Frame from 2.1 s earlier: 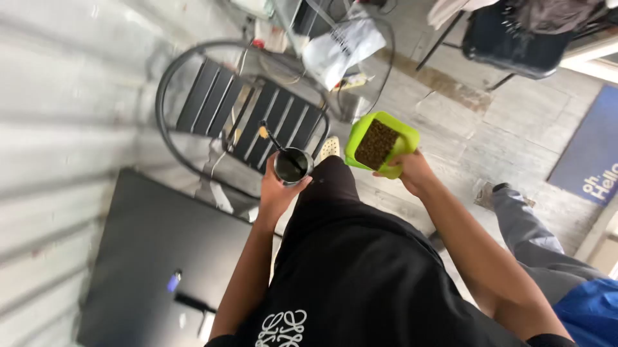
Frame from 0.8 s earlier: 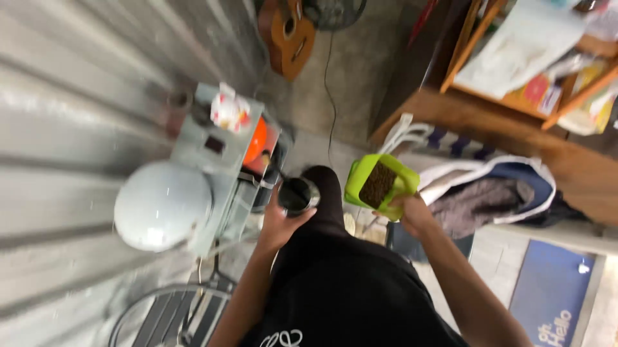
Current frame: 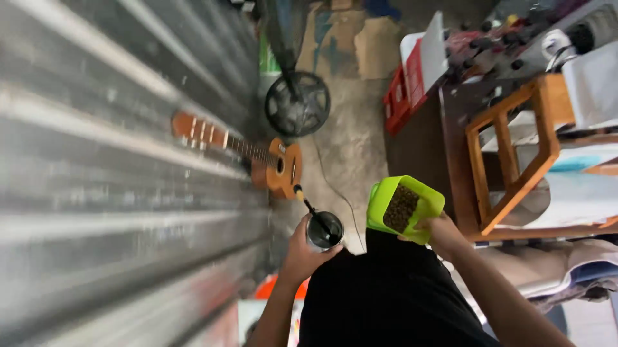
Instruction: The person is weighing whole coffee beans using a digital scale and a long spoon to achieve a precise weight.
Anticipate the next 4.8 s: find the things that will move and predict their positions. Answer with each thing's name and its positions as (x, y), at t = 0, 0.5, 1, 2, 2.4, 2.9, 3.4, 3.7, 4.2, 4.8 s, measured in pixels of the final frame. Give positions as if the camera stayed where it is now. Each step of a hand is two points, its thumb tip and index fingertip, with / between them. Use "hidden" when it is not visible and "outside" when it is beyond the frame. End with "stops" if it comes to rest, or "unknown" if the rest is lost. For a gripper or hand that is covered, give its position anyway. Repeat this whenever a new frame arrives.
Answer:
green plastic container of coffee beans: (408, 208) (405, 125) (430, 83) outside outside outside outside outside outside outside
green square lid: (375, 210) (375, 124) (401, 75) outside hidden hidden hidden hidden outside outside
small steel cup with black brush: (324, 230) (338, 112) (370, 14) outside outside outside outside outside outside outside
left hand: (347, 247)/(315, 212) (348, 128)/(325, 102) (378, 30)/(361, 6) outside outside outside outside outside outside outside
right hand: (416, 229)/(421, 210) (416, 139)/(413, 129) (439, 95)/(440, 89) outside outside outside outside outside outside outside

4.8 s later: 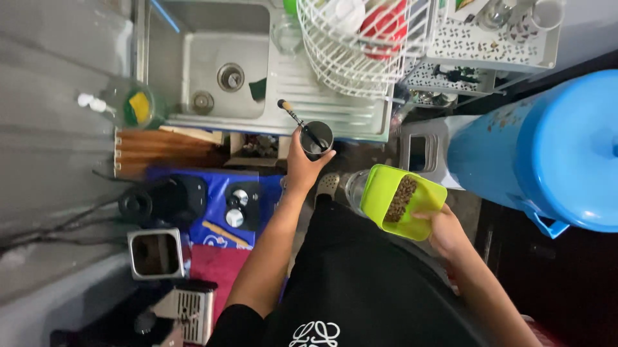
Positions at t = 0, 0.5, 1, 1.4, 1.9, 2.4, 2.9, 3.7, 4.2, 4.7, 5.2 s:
green plastic container of coffee beans: (406, 201) (406, 198) (402, 204) (390, 215) (397, 226) (424, 250) (405, 250) (392, 239) (390, 242) (388, 235) (398, 235)
green square lid: (367, 193) (372, 182) (371, 181) (367, 180) (409, 178) (424, 245) (406, 245) (393, 235) (393, 239) (391, 233) (400, 234)
small steel cup with black brush: (316, 139) (312, 113) stops
left hand: (335, 149)/(300, 125) (328, 124)/(300, 101) (325, 135)/(291, 105) (360, 173)/(364, 171) (380, 199)/(379, 189) (407, 241)/(414, 253) (401, 228)/(417, 205) (388, 219)/(400, 200) (389, 210)/(390, 209) (387, 215)/(396, 195) (404, 208)/(407, 206)
right hand: (418, 219)/(422, 199) (416, 218)/(425, 200) (410, 220)/(421, 206) (400, 223)/(408, 201) (408, 228)/(411, 213) (461, 231)/(416, 238) (432, 254)/(423, 222) (442, 239)/(407, 222) (443, 241)/(422, 223) (439, 232)/(423, 217) (448, 235)/(432, 225)

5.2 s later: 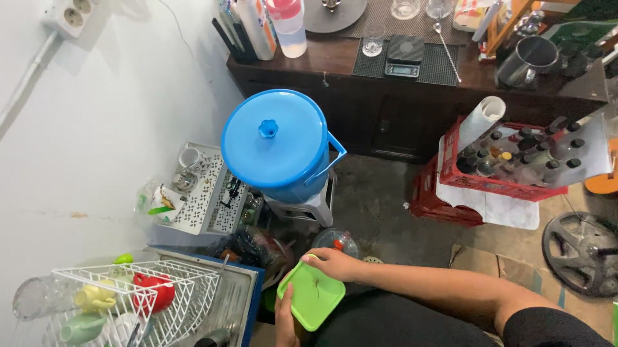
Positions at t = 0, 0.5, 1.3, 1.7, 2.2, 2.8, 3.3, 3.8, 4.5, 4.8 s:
green plastic container of coffee beans: (312, 297) (311, 282) (328, 284) (357, 276) (434, 257) (503, 245) (448, 176) (417, 112) (441, 47) (477, 6)
green square lid: (311, 294) (309, 277) (328, 281) (357, 272) (434, 249) (505, 237) (449, 167) (417, 109) (442, 45) (477, 4)
left hand: (289, 287)/(295, 276) (293, 289)/(303, 276) (324, 302)/(319, 286) (344, 285)/(338, 263) (423, 263)/(417, 250) (490, 240)/(480, 225) (428, 168)/(422, 161) (389, 92)/(405, 98) (413, 17)/(429, 21) outside
right hand: (307, 259)/(306, 265) (317, 259)/(314, 250) (332, 255)/(329, 258) (372, 248)/(363, 253) (455, 260)/(447, 234) (534, 251)/(508, 241) (469, 172)/(456, 170) (436, 112)/(428, 107) (457, 41)/(460, 26) (497, 1)/outside

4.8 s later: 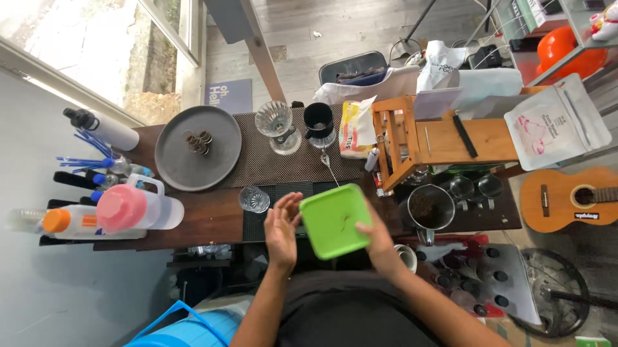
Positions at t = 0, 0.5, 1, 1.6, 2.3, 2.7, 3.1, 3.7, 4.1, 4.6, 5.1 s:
green plastic container of coffee beans: (337, 224) (321, 203) (304, 201) (290, 206) (291, 203) (291, 208) (295, 224) (302, 228) (312, 224) (332, 225) (341, 210)
green square lid: (337, 221) (321, 199) (304, 198) (290, 203) (291, 200) (291, 204) (292, 216) (300, 222) (309, 217) (330, 219) (342, 207)
steel pitcher with coffee beans: (428, 208) (428, 208) (428, 208) (428, 208) (428, 208) (428, 208) (428, 208) (432, 215) (409, 238) (413, 245) (380, 248)
left hand: (268, 209)/(292, 191) (272, 171)/(304, 161) (264, 168)/(294, 162) (251, 175)/(278, 169) (257, 185)/(270, 174) (276, 192)/(277, 182) (281, 207)/(282, 201) (291, 213)/(291, 205) (299, 208)/(299, 200) (311, 202)/(316, 202) (323, 205)/(314, 187)
right hand: (357, 224)/(360, 190) (338, 198)/(341, 163) (320, 198)/(328, 170) (303, 202)/(310, 183) (304, 199)/(310, 179) (303, 206)/(315, 187) (372, 209)/(405, 193) (408, 219)/(450, 202) (384, 243)/(419, 228) (386, 253)/(416, 237) (359, 267)/(375, 244)

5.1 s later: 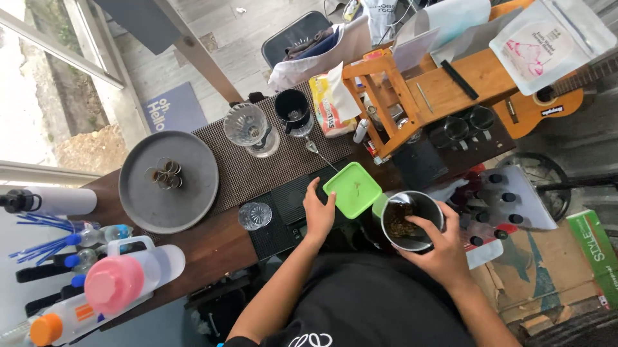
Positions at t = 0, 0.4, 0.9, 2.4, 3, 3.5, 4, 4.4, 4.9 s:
green plastic container of coffee beans: (352, 194) (352, 181) (352, 195) (397, 186) (382, 191) stops
green square lid: (352, 190) (352, 179) (353, 192) (399, 182) (384, 189) stops
steel pitcher with coffee beans: (409, 220) (355, 215) (287, 224) (271, 246) (272, 243) (274, 249) (277, 241) (257, 234) (249, 251)
black square mat: (420, 162) (420, 162) (420, 162) (420, 162) (425, 160) (430, 154) (454, 163) (385, 168) (308, 195)
left hand: (333, 196)/(317, 180) (327, 212)/(327, 194) (259, 234)/(263, 213) (239, 259)/(261, 238) (241, 253)/(263, 236) (244, 264)/(261, 243) (246, 253)/(267, 232) (225, 249)/(245, 228) (219, 271)/(239, 247)
right hand: (400, 247)/(410, 220) (351, 242)/(352, 212) (339, 215)/(351, 174) (428, 185)/(425, 180) (437, 176)/(450, 173) (439, 163)/(435, 165) (459, 176)/(468, 173) (392, 189)/(418, 167) (328, 206)/(328, 190)

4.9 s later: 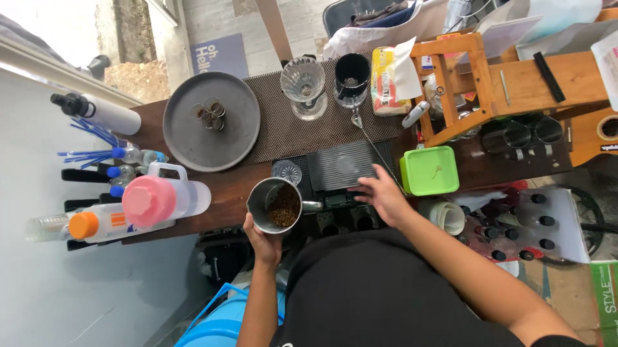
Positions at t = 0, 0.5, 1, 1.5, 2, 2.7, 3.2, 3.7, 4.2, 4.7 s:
green plastic container of coffee beans: (427, 173) (427, 173) (427, 173) (433, 174) (465, 185) (467, 166) stops
green square lid: (431, 171) (431, 171) (431, 171) (434, 170) (467, 183) (474, 164) stops
steel pitcher with coffee beans: (274, 205) (273, 205) (272, 205) (283, 200) (286, 198) (276, 202) (262, 204) (250, 216) (249, 230) (244, 212)
white coffee pouch with pink print: (608, 63) (608, 63) (608, 63) (608, 63) (608, 63) (608, 63) (557, 73) (516, 82) (322, 155) (384, 150)
left hand: (244, 216)/(265, 199) (245, 216)/(264, 203) (246, 216)/(264, 199) (254, 208)/(274, 192) (257, 205)/(275, 189) (249, 214)/(268, 198) (233, 221)/(246, 201) (223, 237)/(235, 211) (224, 248)/(238, 230) (226, 228)/(235, 218)
right hand: (361, 180)/(364, 166) outside outside (401, 190)/(438, 158) (439, 205)/(471, 172) (557, 150)/(610, 151) unknown

